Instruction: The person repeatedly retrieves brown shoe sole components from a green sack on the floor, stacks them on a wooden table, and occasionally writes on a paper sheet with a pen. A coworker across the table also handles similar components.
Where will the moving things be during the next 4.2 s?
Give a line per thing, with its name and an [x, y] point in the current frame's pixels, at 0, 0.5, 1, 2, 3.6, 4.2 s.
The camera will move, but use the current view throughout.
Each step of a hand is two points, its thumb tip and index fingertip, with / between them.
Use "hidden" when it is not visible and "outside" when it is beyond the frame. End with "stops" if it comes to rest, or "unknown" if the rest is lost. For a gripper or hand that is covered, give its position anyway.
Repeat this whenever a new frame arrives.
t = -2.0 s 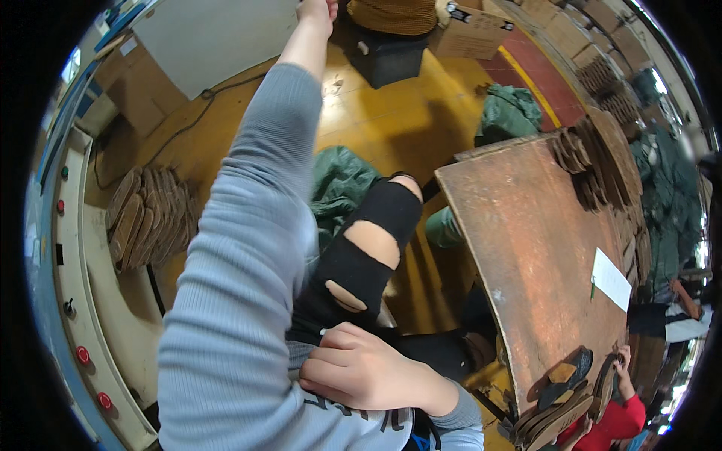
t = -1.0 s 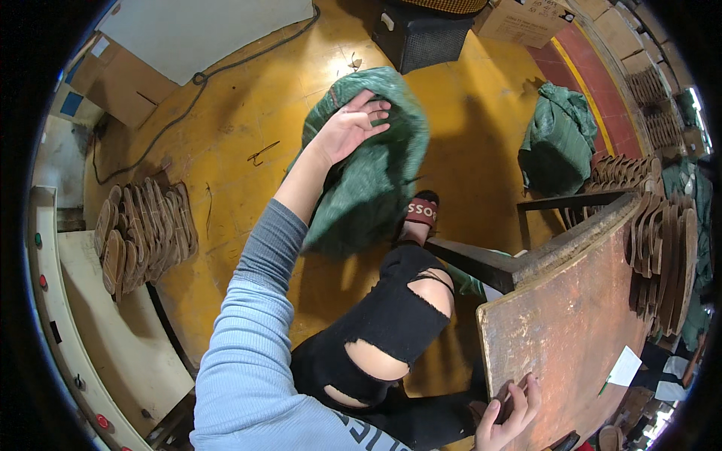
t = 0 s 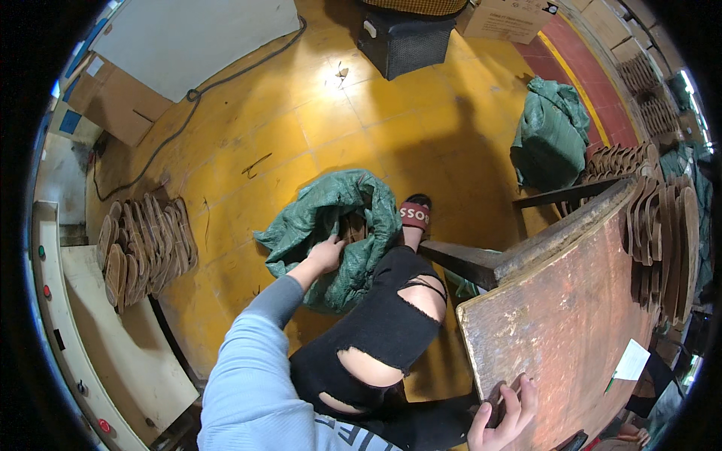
green woven sack: [333, 235] [330, 228] [319, 243] [317, 247] outside [556, 409]
bundle of brown shoe soles: [353, 227] hidden hidden hidden hidden [558, 352]
left hand: [337, 255]/[342, 245] [359, 246]/[363, 242] [337, 247]/[341, 240] [340, 272]/[323, 252] [562, 368]/[607, 371] [527, 370]/[611, 340]
right hand: [487, 400]/[506, 383] [484, 407]/[502, 390] [485, 406]/[504, 390] [471, 400]/[491, 385] [539, 433]/[575, 430] outside/[552, 447]

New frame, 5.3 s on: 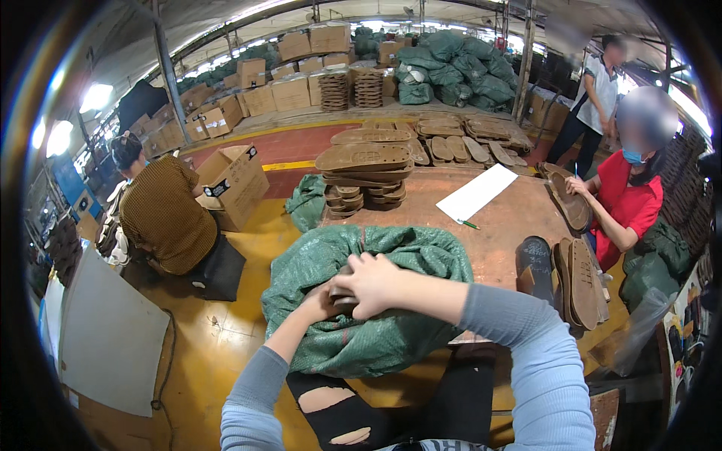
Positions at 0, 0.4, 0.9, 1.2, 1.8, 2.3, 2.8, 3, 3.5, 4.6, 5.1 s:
green woven sack: [367, 302] [366, 303] [353, 319] [308, 338] [300, 352] [272, 362] [289, 305] [402, 329] [637, 385] [535, 370] [535, 370]
bundle of brown shoe soles: [342, 293] [342, 290] [447, 153] [433, 210] [385, 270] stops
left hand: [351, 312]/[348, 283] [350, 304]/[356, 286] [317, 300]/[321, 289] [251, 336]/[248, 322] [232, 371]/[242, 365] [212, 384]/[203, 372] [295, 450]/[305, 418] [338, 415]/[341, 379] [367, 269]/[364, 239] [345, 294]/[327, 276] [381, 262]/[362, 269]
right hand: [362, 315]/[332, 284] [356, 302]/[334, 267] [500, 108]/[509, 72] [444, 156]/[454, 141] [395, 223]/[409, 208] [363, 387]/[338, 376] [354, 428]/[338, 415] [487, 405]/[494, 380] [640, 407]/[641, 395] [577, 380]/[577, 376] [539, 388]/[527, 370]

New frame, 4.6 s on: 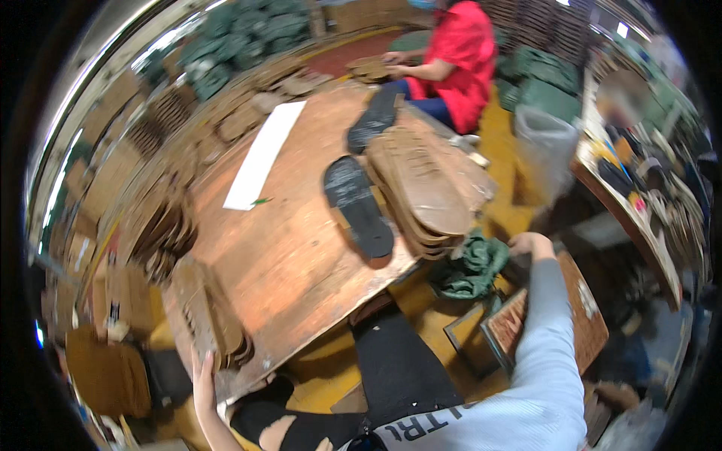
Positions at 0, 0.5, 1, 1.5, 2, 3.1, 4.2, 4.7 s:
bundle of brown shoe soles: [211, 313] [213, 313] [208, 334] [237, 348] [236, 350] [232, 345] stops
yellow rubber bands: hidden hidden hidden hidden [251, 350] [218, 327] hidden [244, 347]
left hand: [209, 353]/[196, 341] [209, 306]/[215, 311] [224, 327]/[201, 299] [253, 370]/[211, 318] [255, 366]/[200, 312] [256, 358]/[201, 302] [250, 355]/[192, 295] [250, 357]/[193, 297]
right hand: [513, 252]/[512, 246] [428, 351]/[401, 334] [265, 322]/[265, 306] [268, 309]/[262, 291] [234, 314]/[226, 311] [223, 322]/[218, 319] [279, 279]/[274, 275] [248, 340]/[245, 339]

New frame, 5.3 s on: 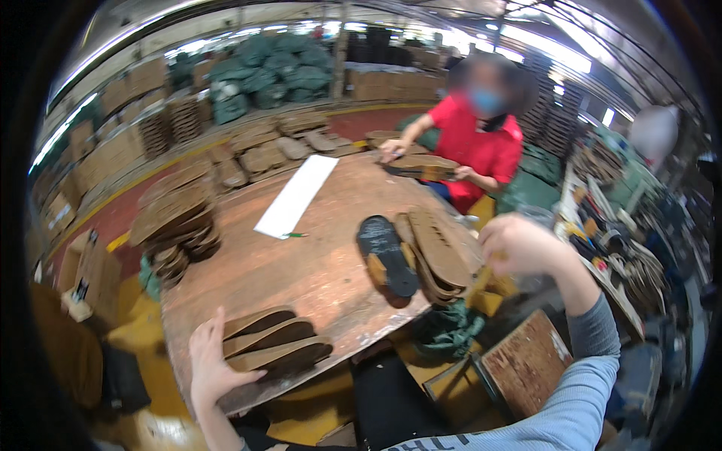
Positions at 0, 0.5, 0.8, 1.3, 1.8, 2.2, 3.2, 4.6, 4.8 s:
bundle of brown shoe soles: [271, 342] [265, 342] [266, 348] [256, 349] [213, 360] [142, 180] [155, 187] stops
yellow rubber bands: [485, 271] [587, 228] [580, 230] hidden hidden hidden hidden hidden hidden
left hand: [259, 376]/[218, 309] [248, 379]/[215, 311] [248, 391]/[222, 320] [254, 388]/[213, 350] [243, 400]/[207, 371] [120, 185]/[133, 179] [156, 343]/[154, 341] [208, 307]/[215, 307] [207, 308]/[213, 307]
right hand: [497, 266]/[496, 260] [593, 229]/[591, 226] [590, 228]/[587, 225] [386, 375]/[379, 368] [256, 411]/[241, 337] [142, 185]/[163, 172] [252, 387]/[229, 375] [249, 403]/[226, 403] [255, 406]/[230, 403]

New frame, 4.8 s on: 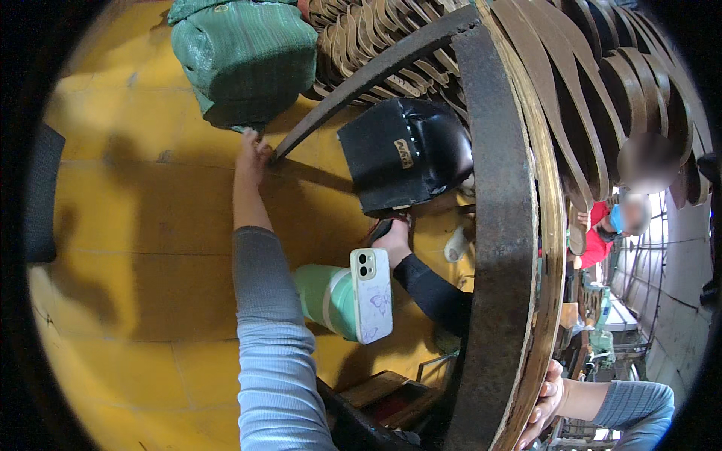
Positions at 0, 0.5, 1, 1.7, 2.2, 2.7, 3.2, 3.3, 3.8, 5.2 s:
green woven sack: [245, 62] [245, 62] [245, 62] [245, 62] [245, 62] [245, 62] [240, 47] [239, 47] [218, 53] outside
left hand: [251, 126]/[251, 127] [261, 179]/[259, 178] [287, 251]/[279, 230] [195, 415]/[177, 360] [195, 149]/[194, 146] [242, 68]/[228, 53] [204, 76]/[195, 67] [204, 80]/[195, 79] [190, 110]/[171, 129] outside
right hand: [510, 437]/[505, 447] [487, 416]/[490, 428] [477, 426]/[470, 414] outside outside outside outside outside outside [411, 450]/[403, 428]

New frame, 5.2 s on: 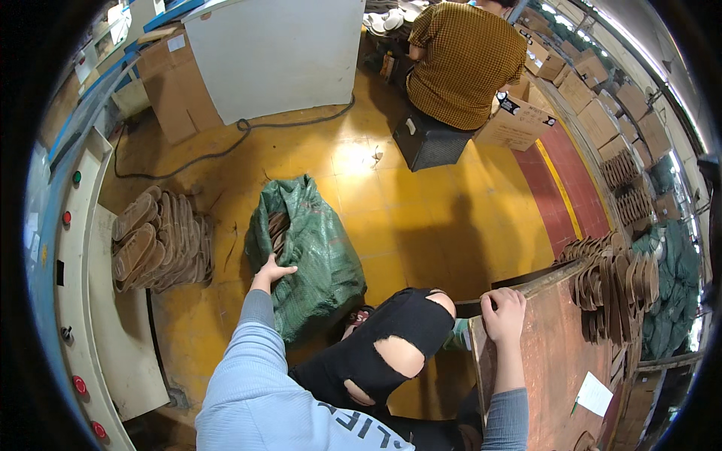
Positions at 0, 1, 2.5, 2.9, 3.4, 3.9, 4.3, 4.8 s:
green woven sack: [305, 257] [305, 330] [324, 294] [325, 298] [329, 294] [327, 300] stops
left hand: [297, 267]/[276, 254] [351, 377]/[366, 353] [331, 340]/[326, 304] [327, 362]/[334, 339] [334, 327]/[330, 304] [333, 344]/[332, 331] [340, 348]/[341, 334] [293, 336]/[304, 306]
right hand: [485, 297]/[486, 299] [430, 318]/[433, 303] [371, 346]/[385, 328] [360, 349]/[354, 347] [368, 356]/[368, 356] [369, 355]/[364, 353] [377, 355]/[364, 352] [376, 354]/[364, 350]

